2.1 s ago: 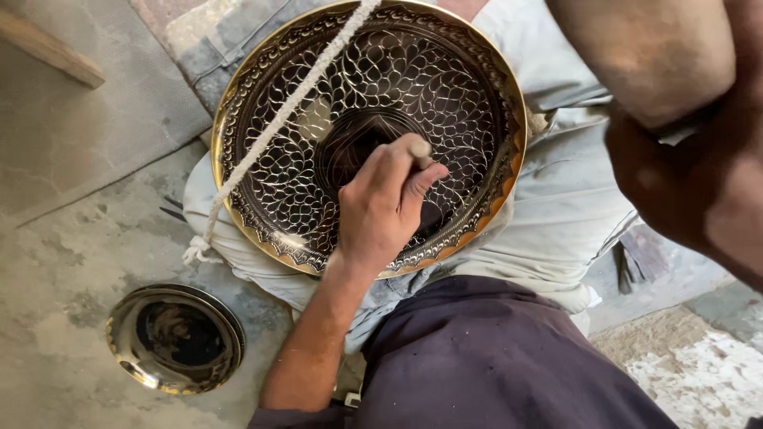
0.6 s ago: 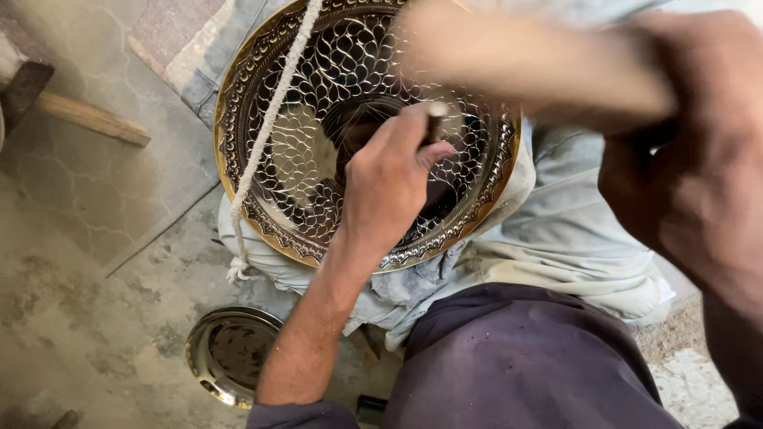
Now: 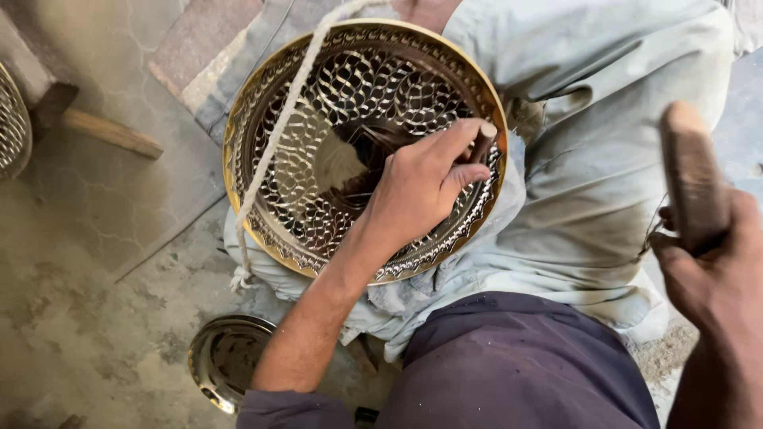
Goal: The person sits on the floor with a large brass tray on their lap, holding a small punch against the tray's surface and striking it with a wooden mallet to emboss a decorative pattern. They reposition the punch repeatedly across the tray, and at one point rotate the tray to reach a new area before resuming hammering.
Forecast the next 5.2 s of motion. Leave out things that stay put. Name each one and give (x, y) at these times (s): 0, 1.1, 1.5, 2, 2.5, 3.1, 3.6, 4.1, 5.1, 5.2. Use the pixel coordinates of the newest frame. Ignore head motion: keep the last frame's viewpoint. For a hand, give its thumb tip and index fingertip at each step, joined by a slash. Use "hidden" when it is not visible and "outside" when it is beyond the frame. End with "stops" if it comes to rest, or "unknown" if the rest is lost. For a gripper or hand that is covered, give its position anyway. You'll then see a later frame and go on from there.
wooden mallet: (697, 197) (594, 228) (573, 186) (455, 90) (594, 153) (630, 156) (590, 127) (494, 117) (574, 256) (596, 258)
small metal punch: (482, 143) (500, 194) (341, 191) (221, 248) (292, 212) (450, 151) (446, 157) (391, 172) (489, 208) (491, 212)
large engraved brass tray: (365, 153) (365, 153) (365, 153) (356, 158) (356, 166) stops
left hand: (488, 170)/(486, 127) (482, 203)/(511, 185) (368, 195)/(355, 180) (246, 243)/(231, 230) (328, 217)/(300, 194) (441, 173)/(453, 130) (426, 173)/(447, 139) (413, 178)/(393, 160) (455, 201)/(481, 196) (459, 201)/(491, 200)
right hand: (658, 237)/(694, 204) (597, 255)/(625, 211) (560, 229)/(583, 184) (480, 136)/(474, 71) (555, 177)/(580, 147) (596, 201)/(637, 144) (598, 163)/(603, 117) (564, 136)/(538, 68) (579, 289)/(606, 246) (579, 285)/(614, 246)

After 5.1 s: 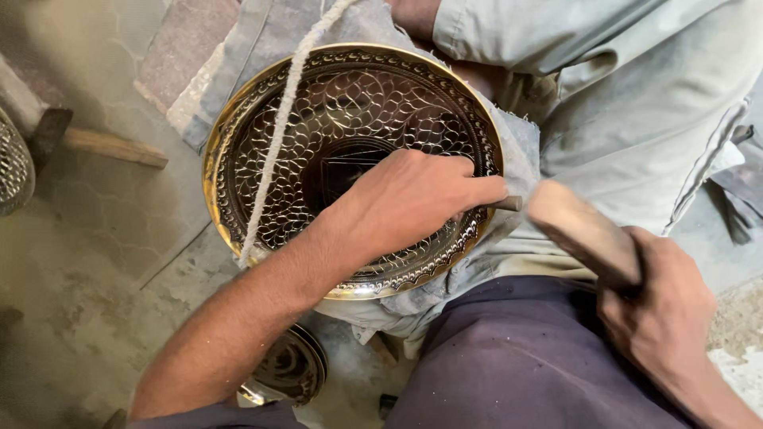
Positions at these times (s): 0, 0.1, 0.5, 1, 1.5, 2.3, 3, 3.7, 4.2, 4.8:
wooden mallet: (596, 242) (621, 244) (686, 196) (538, 129) (495, 170) (610, 143) (621, 196) (580, 160) (521, 253) (521, 253)
small metal punch: (501, 203) (503, 206) (488, 188) (430, 170) (385, 222) (461, 174) (447, 160) (458, 180) (427, 164) (423, 162)
left hand: (463, 197)/(491, 190) (468, 197)/(503, 194) (450, 193)/(488, 180) (426, 190)/(430, 156) (410, 192)/(395, 175) (446, 190)/(458, 157) (447, 192)/(454, 156) (442, 197)/(453, 171) (446, 191)/(418, 154) (446, 187)/(417, 153)
right hand: (603, 277)/(632, 231) (603, 273)/(640, 231) (613, 250)/(647, 206) (630, 167)/(604, 103) (608, 158)/(556, 102) (615, 206)/(621, 170) (616, 243)/(639, 205) (612, 195)/(621, 141) (668, 224)/(686, 176) (677, 219)/(699, 178)

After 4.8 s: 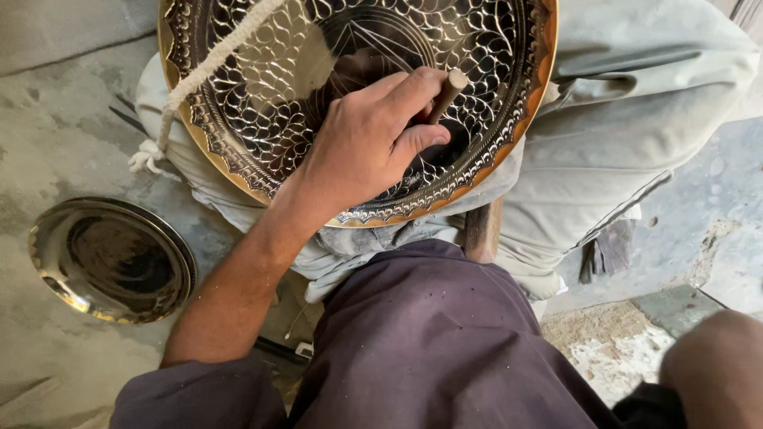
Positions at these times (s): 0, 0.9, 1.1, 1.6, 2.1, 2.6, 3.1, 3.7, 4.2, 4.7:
wooden mallet: (483, 230) (483, 230) (483, 230) (483, 230) (483, 230) (488, 215) (663, 102) (609, 179) (667, 170) (753, 80)
small metal punch: (445, 97) (446, 96) (447, 96) (447, 97) (443, 103) (428, 154) (437, 156) (403, 133) (459, 116) (449, 112)
left hand: (452, 135)/(446, 83) (451, 137)/(448, 74) (451, 136)/(445, 71) (452, 140)/(445, 84) (450, 139)/(445, 83) (435, 187)/(435, 146) (431, 188)/(435, 148) (417, 156)/(413, 124) (450, 141)/(467, 94) (434, 133)/(452, 99)
right hand: (601, 247)/(631, 221) (618, 260)/(642, 249) (621, 262)/(644, 255) (625, 257)/(641, 255) (674, 243)/(680, 249) (465, 215)/(492, 158) (551, 217)/(611, 173) (549, 233)/(581, 209) (563, 209)/(600, 186) (587, 165)/(619, 106)

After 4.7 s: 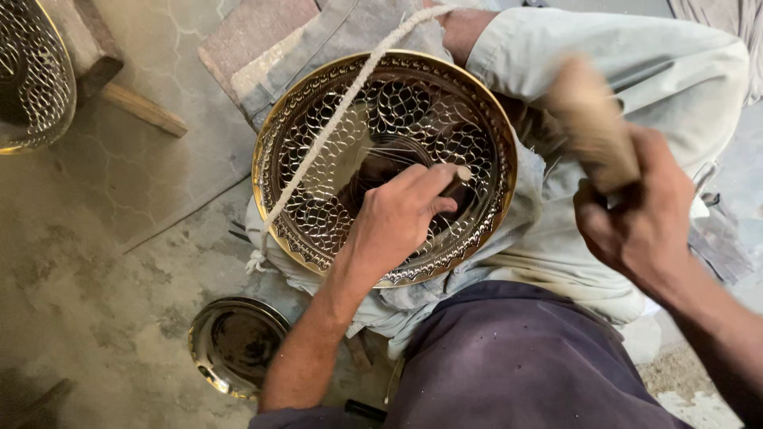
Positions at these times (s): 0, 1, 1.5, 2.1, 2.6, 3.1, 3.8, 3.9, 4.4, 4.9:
wooden mallet: (600, 137) (510, 121) (593, 183) (527, 148) (399, 198) (467, 155) (559, 181) (534, 164) (428, 180) (500, 155)
small metal punch: (455, 180) (418, 186) (492, 196) (438, 194) (405, 247) (426, 204) (482, 200) (456, 199) (411, 240) (443, 203)
left hand: (449, 198)/(454, 171) (442, 198)/(421, 182) (450, 207)/(485, 192) (447, 207)/(439, 184) (431, 215)/(409, 217) (452, 207)/(433, 198) (459, 212)/(478, 196) (462, 215)/(464, 190) (437, 220)/(416, 213) (464, 217)/(447, 202)
right hand: (598, 188)/(600, 135) (557, 169)/(565, 79) (614, 233)/(611, 190) (612, 188)/(588, 130) (522, 177)/(489, 136) (614, 175)/(574, 120) (612, 220)/(607, 181) (607, 209)/(603, 151) (571, 171)/(517, 133) (623, 176)/(576, 131)

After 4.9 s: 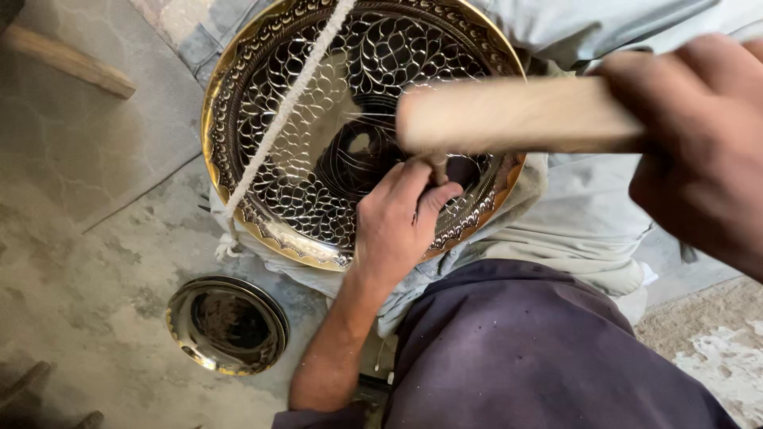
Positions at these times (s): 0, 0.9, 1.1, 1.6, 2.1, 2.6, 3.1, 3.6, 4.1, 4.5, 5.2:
wooden mallet: (554, 116) (606, 174) (566, 142) (443, 133) (625, 55) (620, 241) (601, 221) (555, 132) (458, 165) (581, 147) (602, 264)
small metal punch: (438, 170) (489, 178) (454, 183) (398, 194) (437, 171) (513, 216) (506, 204) (430, 183) (397, 216) (451, 192) (508, 234)
left hand: (460, 186)/(441, 169) (458, 190)/(484, 172) (459, 197)/(452, 170) (429, 193)/(410, 194) (459, 190)/(442, 161) (474, 217)/(519, 207) (471, 209)/(498, 200) (449, 200)/(430, 173) (427, 205)/(410, 204) (462, 209)/(452, 178) (470, 228)/(504, 224)
right hand: (651, 138)/(602, 82) (627, 204)/(648, 156) (653, 164)/(640, 98) (564, 139)/(529, 94) (627, 143)/(598, 67) (617, 255)/(646, 224) (614, 253)/(644, 214) (618, 162)/(607, 107) (528, 159)/(511, 107) (677, 157)/(651, 100) (611, 277)/(637, 251)

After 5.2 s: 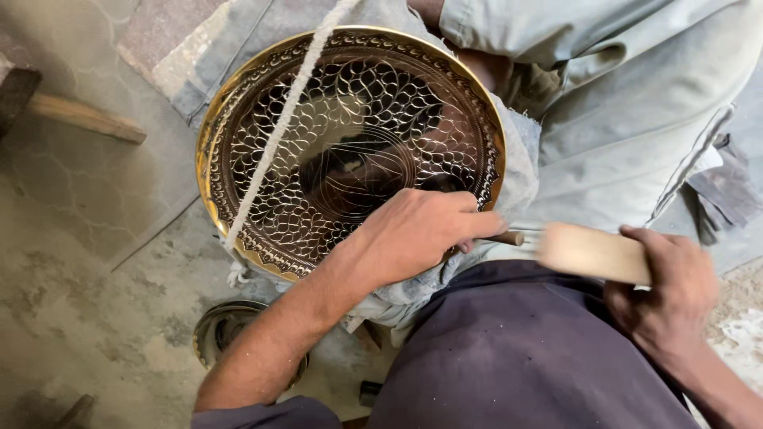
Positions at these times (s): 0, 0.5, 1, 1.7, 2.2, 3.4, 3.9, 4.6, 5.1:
wooden mallet: (608, 256) (646, 172) (504, 148) (542, 89) (424, 108) (612, 184) (566, 193) (612, 126) (580, 181)
small metal punch: (503, 237) (482, 203) (411, 208) (372, 186) (368, 185) (464, 176) (472, 192) (431, 183) (473, 195)
left hand: (466, 235)/(499, 227) (455, 219)/(476, 197) (432, 214)/(410, 207) (402, 184)/(377, 179) (397, 185)/(379, 185) (444, 190)/(459, 165) (442, 193)/(465, 187) (441, 206)/(430, 172) (432, 204)/(463, 191)
right hand: (620, 268)/(642, 241) (630, 234)/(625, 185) (587, 127)/(535, 93) (587, 114)/(564, 43) (503, 125)/(443, 32) (600, 217)/(627, 190) (589, 202)/(625, 159) (601, 179)/(630, 126) (594, 222)/(596, 172)

